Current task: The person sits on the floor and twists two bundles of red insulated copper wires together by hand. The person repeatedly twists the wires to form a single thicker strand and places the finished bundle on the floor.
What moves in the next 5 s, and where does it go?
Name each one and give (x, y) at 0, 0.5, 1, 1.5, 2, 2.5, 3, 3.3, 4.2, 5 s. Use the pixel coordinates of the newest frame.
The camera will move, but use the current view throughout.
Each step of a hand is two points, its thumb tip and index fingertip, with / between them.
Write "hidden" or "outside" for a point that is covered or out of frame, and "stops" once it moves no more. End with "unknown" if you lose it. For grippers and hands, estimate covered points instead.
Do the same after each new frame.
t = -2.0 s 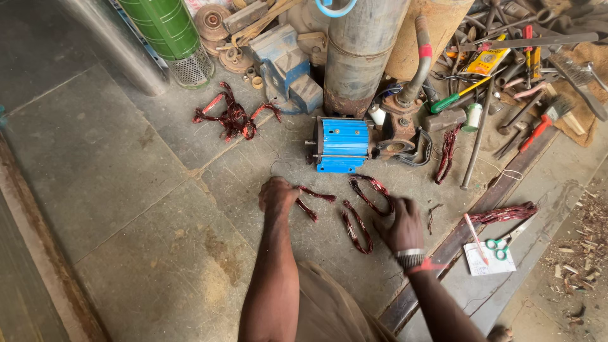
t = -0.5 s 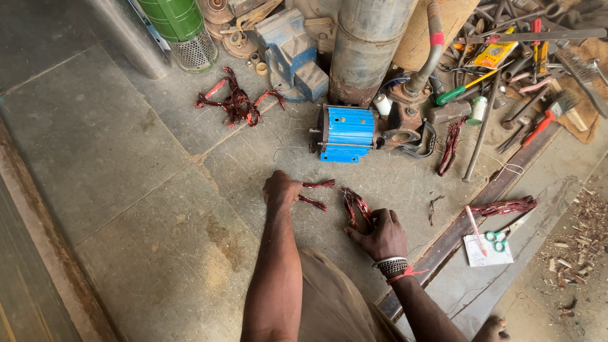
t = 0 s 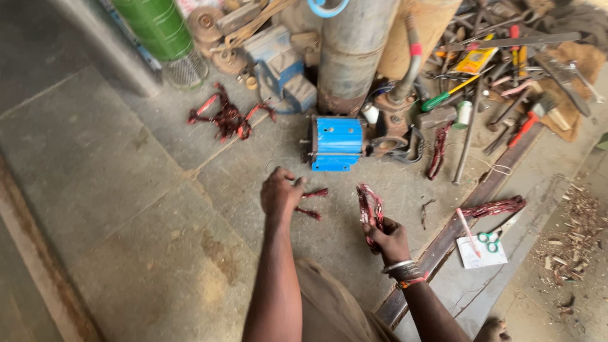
red copper wire bundle: (366, 211) (372, 195) (371, 205) (372, 212) (356, 222) (358, 215) (386, 205) (356, 208) (356, 221) (363, 229)
red copper wire bundle: (376, 209) (395, 194) (404, 194) (398, 210) (398, 209) (398, 209) (398, 209) (398, 209) (397, 202) (378, 221)
left hand: (306, 178)/(291, 176) (380, 194)/(385, 191) (376, 192)/(370, 187) (375, 196)/(377, 200) (330, 179)/(341, 188) (336, 175)/(354, 185) (372, 192)/(378, 199) (341, 179)/(353, 202) (373, 183)/(365, 195) (361, 185)/(370, 185)
right hand: (364, 223)/(367, 227) (388, 215)/(381, 216) (390, 209)/(391, 212) (380, 229)/(379, 217) (371, 233)/(374, 231) (370, 228)/(370, 231) (390, 214)/(379, 225) (368, 231)/(369, 225) (394, 230)/(395, 222) (383, 235)/(390, 227)

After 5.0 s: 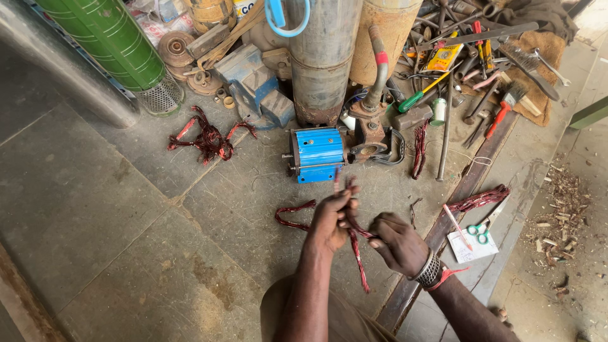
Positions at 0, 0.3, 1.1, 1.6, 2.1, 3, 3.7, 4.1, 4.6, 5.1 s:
red copper wire bundle: (351, 236) (341, 216) (352, 227) (354, 218) (365, 223) (354, 227) (313, 221) (318, 226) stops
red copper wire bundle: (361, 229) (354, 212) (361, 210) (382, 204) (370, 205) (367, 226) (421, 186) (430, 193) (445, 218) (437, 196)
left hand: (344, 193)/(353, 192) (336, 185)/(338, 185) (352, 190)/(355, 190) (338, 184)/(353, 182) (353, 193)/(366, 191) (337, 188)/(345, 191) (346, 211)/(346, 209) (393, 182)/(395, 168) (419, 197)/(421, 176) (390, 186)/(389, 177)
right hand: (369, 241)/(375, 233) (372, 217)/(373, 228) (367, 224)/(370, 216) (385, 211)/(386, 213) (374, 217)/(377, 216) (372, 237)/(356, 249) (424, 204)/(414, 204) (433, 213)/(423, 206) (472, 242)/(463, 227) (509, 204)/(484, 191)

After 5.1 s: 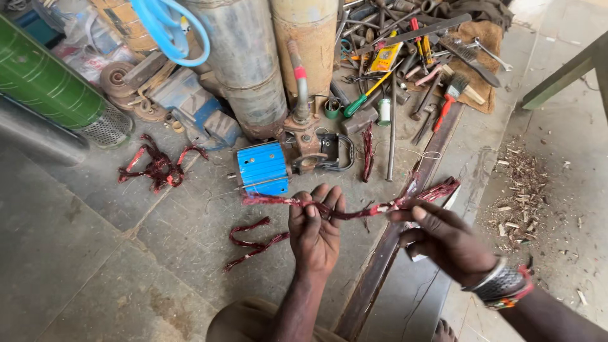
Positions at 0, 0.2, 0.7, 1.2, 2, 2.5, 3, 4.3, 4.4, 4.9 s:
red copper wire bundle: (344, 215) (361, 215) (392, 227) (394, 223) (386, 236) (381, 230) (374, 236) (370, 236) (372, 237) (391, 224)
left hand: (314, 209)/(312, 201) (351, 226)/(357, 220) (400, 236)/(405, 235) (401, 231)/(407, 236) (394, 238)/(396, 239) (388, 236)/(392, 236) (385, 236)/(392, 237) (380, 239)/(390, 238) (386, 240)/(395, 240) (397, 241)/(404, 228)
right hand: (419, 212)/(402, 201) (413, 203)/(404, 197) (397, 226)/(391, 223) (403, 211)/(397, 204) (395, 227)/(391, 226) (398, 221)/(390, 203) (392, 219)/(392, 217) (390, 219)/(382, 216) (386, 219)/(379, 215) (410, 191)/(399, 180)

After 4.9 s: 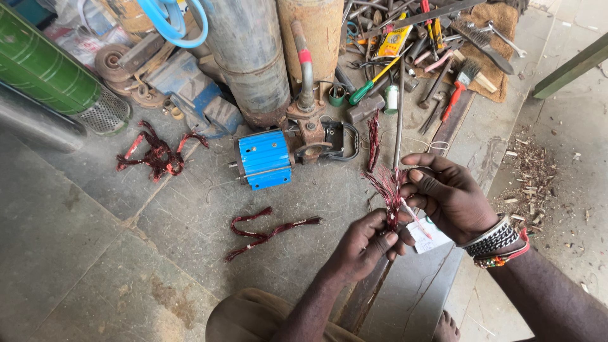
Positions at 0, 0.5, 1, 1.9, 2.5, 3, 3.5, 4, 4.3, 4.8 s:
red copper wire bundle: (391, 211) (381, 204) (355, 197) (367, 201) (368, 204) (360, 202) (354, 199) (366, 206) (363, 207) (365, 211)
left hand: (396, 232)/(406, 217) (386, 221)/(391, 210) (364, 208)/(374, 201) (376, 214)/(379, 217) (376, 214)/(380, 215) (369, 211)/(374, 212) (364, 208)/(368, 211) (374, 212)/(374, 218) (370, 217)/(377, 215) (370, 223)/(376, 228)
right hand: (416, 174)/(405, 160) (405, 193)/(396, 188) (407, 202)/(402, 205) (409, 209)/(401, 203) (392, 210)/(387, 205) (389, 215)/(383, 210) (387, 228)/(381, 223) (388, 220)/(385, 215) (381, 230)/(377, 222) (404, 223)/(396, 212)

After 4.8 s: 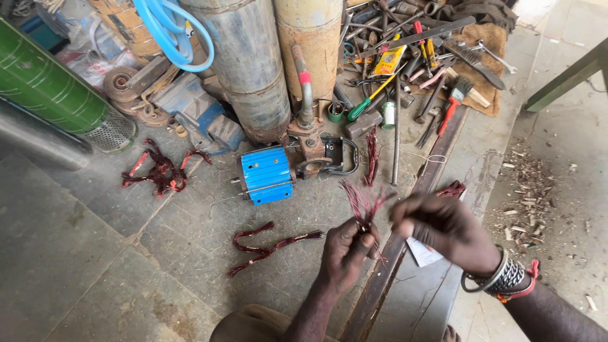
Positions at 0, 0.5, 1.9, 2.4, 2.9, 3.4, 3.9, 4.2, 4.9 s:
red copper wire bundle: (366, 222) (389, 232) (376, 232) (360, 229) (376, 237) (374, 241) stops
left hand: (371, 234)/(377, 239) (392, 243)/(392, 250) (391, 244)/(389, 238) (375, 238)/(377, 233) (391, 248)/(387, 238) (393, 251)/(392, 244) stops
right hand: (404, 234)/(396, 223) (404, 216)/(399, 210) (401, 238)/(397, 223) (424, 235)/(414, 229) (399, 237)/(394, 223) (403, 242)/(407, 234) (418, 248)/(407, 243) stops

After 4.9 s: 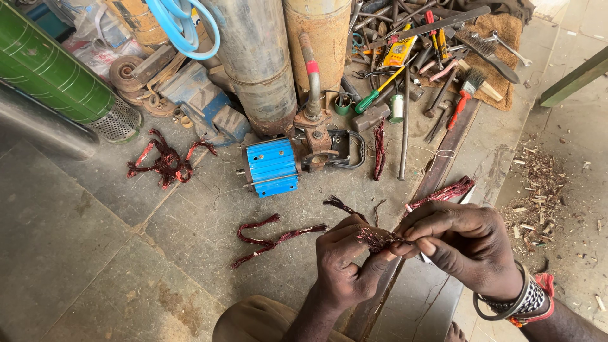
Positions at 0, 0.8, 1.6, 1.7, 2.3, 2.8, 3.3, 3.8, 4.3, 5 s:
right hand: (425, 244)/(409, 240) (425, 247)/(413, 239) (427, 246)/(412, 238) (427, 248)/(413, 237) (421, 244)/(410, 239) (420, 242)/(407, 237) (419, 242)/(408, 236) (419, 241)/(408, 233) (420, 238)/(407, 231) (422, 236)/(408, 221)

